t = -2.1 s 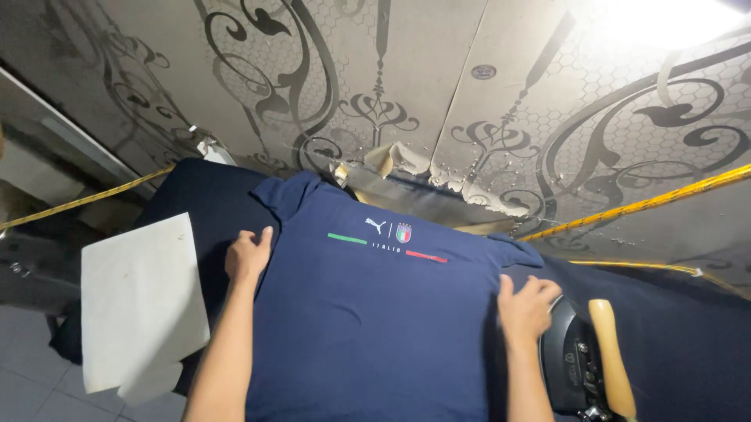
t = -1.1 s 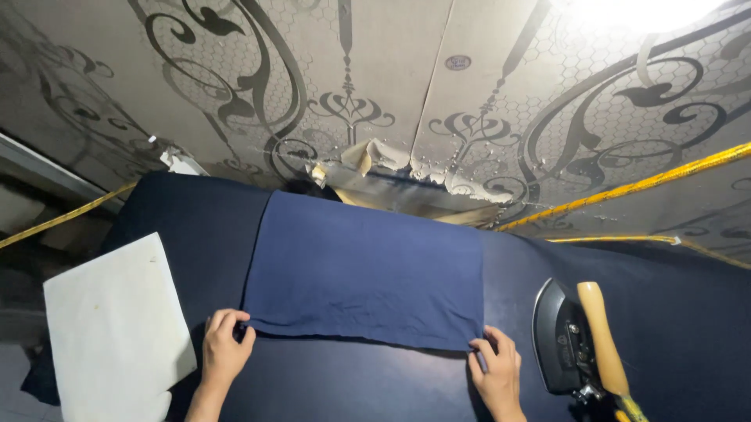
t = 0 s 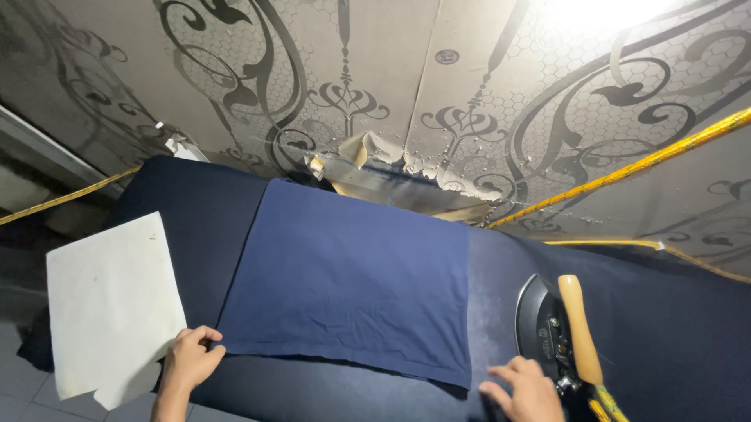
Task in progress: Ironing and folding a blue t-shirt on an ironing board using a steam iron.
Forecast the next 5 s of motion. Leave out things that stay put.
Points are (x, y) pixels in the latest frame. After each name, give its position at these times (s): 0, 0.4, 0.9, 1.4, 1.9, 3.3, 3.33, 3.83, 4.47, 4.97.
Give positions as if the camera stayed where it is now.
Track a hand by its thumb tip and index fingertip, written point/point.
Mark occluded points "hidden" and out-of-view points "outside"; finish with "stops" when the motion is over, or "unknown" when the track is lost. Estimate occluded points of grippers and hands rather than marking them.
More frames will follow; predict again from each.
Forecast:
navy blue t-shirt: (352, 287) (347, 280) (359, 265) (334, 275) (344, 277) (375, 287) (381, 292) (384, 237) (409, 289) (358, 140)
steam iron with wooden handle: (557, 334) (554, 327) (261, 253) (444, 328) (238, 332) (541, 359) stops
left hand: (219, 348)/(217, 336) (225, 334)/(217, 341) (216, 342)/(210, 343) (210, 343)/(206, 343) (179, 346)/(174, 346) (359, 299)/(356, 299) (367, 285)/(364, 284) (380, 199)/(385, 179) (325, 278)/(333, 284) (131, 64)/(144, 68)
right hand: (485, 387)/(493, 366) (557, 331)/(577, 328) (246, 251)/(261, 239) (455, 324)/(465, 314) (226, 326)/(243, 314) (349, 396)/(339, 393) (351, 411)/(343, 409) (445, 351)/(450, 338) (477, 402)/(474, 389) (680, 234)/(655, 224)

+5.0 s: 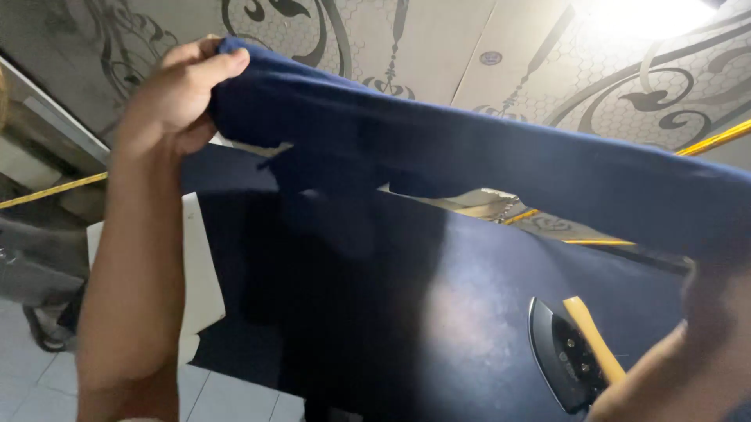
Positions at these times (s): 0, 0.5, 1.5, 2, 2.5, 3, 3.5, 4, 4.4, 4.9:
navy blue t-shirt: (422, 152) (373, 306) (397, 269) (384, 298) (377, 339) (405, 338) (412, 321) (358, 321) (353, 317) (348, 314)
steam iron with wooden handle: (571, 352) (571, 352) (571, 352) (571, 352) (571, 352) (571, 352) (586, 381) (466, 306) (428, 282) (361, 261)
left hand: (245, 77)/(248, 80) (241, 328)/(222, 312) (268, 168)/(254, 162) (265, 319)/(252, 313) (259, 371)/(237, 347) (405, 293)/(391, 262) (399, 260)/(404, 238) (259, 240)/(239, 236) (244, 240)/(231, 238) (225, 247)/(212, 244)
right hand: (719, 245)/(694, 236) (516, 410)/(514, 409) (526, 240)/(551, 231) (474, 405)/(483, 398) (486, 417)/(501, 421) (529, 352)/(562, 326) (585, 401)/(592, 390) (465, 310)/(477, 315) (436, 291)/(449, 292) (369, 267)/(382, 265)

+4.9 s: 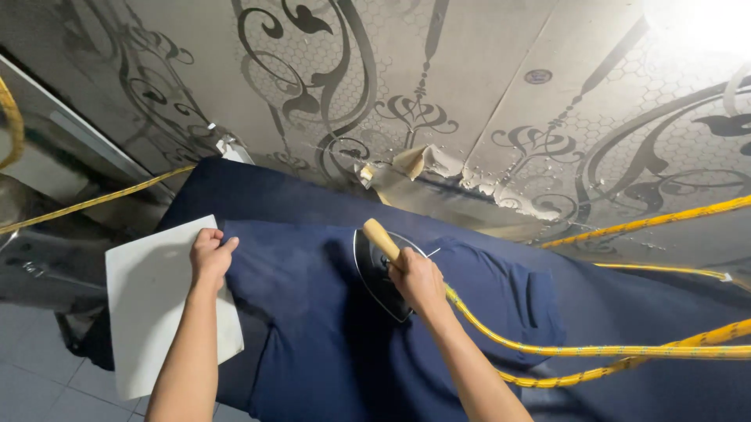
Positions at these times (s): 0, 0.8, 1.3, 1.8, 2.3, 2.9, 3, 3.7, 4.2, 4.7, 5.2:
navy blue t-shirt: (370, 328) (357, 315) (327, 309) (327, 309) (327, 309) (327, 309) (327, 309) (327, 309) (327, 309) (443, 347) (419, 349)
steam iron with wooden handle: (385, 270) (435, 327) (398, 279) (394, 273) (247, 252) (242, 304) (265, 298) (304, 368) outside outside outside
white folding board: (164, 305) (164, 305) (164, 305) (164, 305) (162, 304) (113, 286) (136, 264) (209, 250) (222, 263) stops
left hand: (237, 238)/(223, 233) (237, 254)/(223, 246) (233, 257)/(211, 238) (235, 233)/(215, 218) (168, 315)/(101, 334) (88, 340)/(106, 350) (109, 314)/(122, 328) (167, 280)/(150, 279) (196, 304)/(157, 283) (359, 230)/(352, 221) (477, 333)/(484, 283)
right hand: (389, 267)/(403, 265) (450, 317)/(460, 314) (406, 276)/(430, 273) (408, 273)/(428, 261) (250, 243)/(258, 231) (268, 321)/(258, 280) (306, 304)/(301, 279) (313, 349)/(330, 337) (492, 420)/(503, 407) outside outside

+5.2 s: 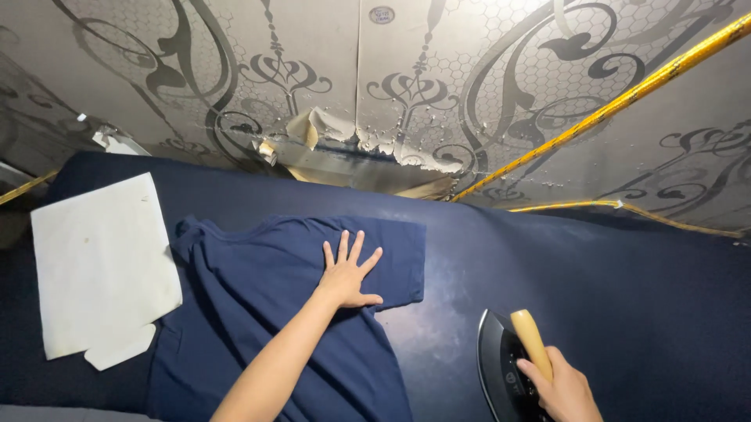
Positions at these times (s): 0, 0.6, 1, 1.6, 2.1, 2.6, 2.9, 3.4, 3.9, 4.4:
navy blue t-shirt: (287, 322) (292, 330) (293, 336) (281, 338) (344, 310) (326, 285) (314, 269) (293, 240) (303, 289) (306, 292)
steam iron with wooden handle: (516, 366) (338, 253) (369, 287) (468, 284) (428, 253) stops
white folding board: (103, 267) (103, 267) (103, 267) (103, 267) (103, 267) (65, 306) (53, 312) stops
left hand: (374, 297)/(375, 248) (239, 238)/(231, 230) (220, 271)/(209, 262) (152, 332)/(137, 326) (188, 266)/(167, 251) (143, 301)/(137, 271) (223, 280)/(200, 247) (129, 154)/(93, 135) (183, 175)/(170, 180) (205, 283)/(178, 281)
right hand: (517, 363)/(535, 366) (349, 239)/(355, 238) (391, 276)/(397, 266) (458, 255)/(490, 246) (528, 259)/(543, 263) unknown

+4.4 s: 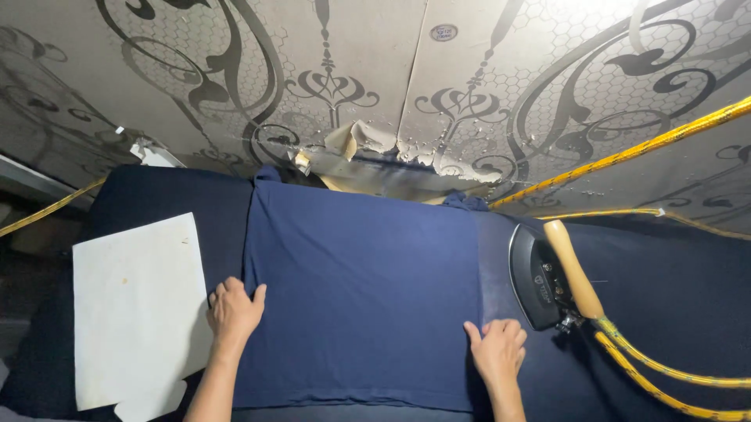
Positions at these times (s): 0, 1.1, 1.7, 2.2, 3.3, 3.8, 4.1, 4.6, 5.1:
navy blue t-shirt: (364, 299) (366, 310) (346, 313) (355, 303) (349, 311) (349, 311) (370, 302) (171, 251) (191, 293)
steam iron with wooden handle: (552, 275) (552, 275) (429, 299) (272, 293) outside (592, 376) (543, 321) stops
left hand: (262, 288)/(236, 286) (270, 287)/(255, 260) (217, 385)/(206, 391) (212, 398)/(207, 395) (178, 356)/(139, 335) (239, 373)/(218, 373) (268, 412)/(275, 400) outside outside
right hand: (468, 322)/(489, 328) (521, 274)/(557, 247) (447, 280)/(453, 261) (297, 272)/(299, 268) outside/(380, 401) (596, 350)/(635, 368) (456, 374)/(493, 350) (346, 65)/(358, 79) (338, 194)/(344, 189)

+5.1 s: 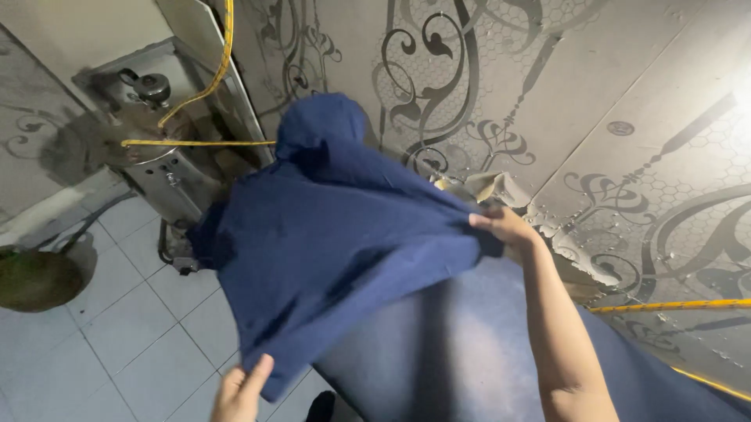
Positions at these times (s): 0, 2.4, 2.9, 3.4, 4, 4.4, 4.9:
navy blue t-shirt: (329, 234) (412, 303) (412, 303) (412, 303) (412, 303) (424, 280) (395, 197)
white folding board: (295, 221) (295, 221) (295, 221) (270, 203) (422, 266) (468, 289) (468, 310)
left hand: (260, 361)/(257, 370) (231, 314)/(217, 309) (282, 255)/(280, 236) (232, 204)/(210, 202) (372, 250)/(368, 235) (356, 202)/(348, 187) (325, 196)/(315, 179)

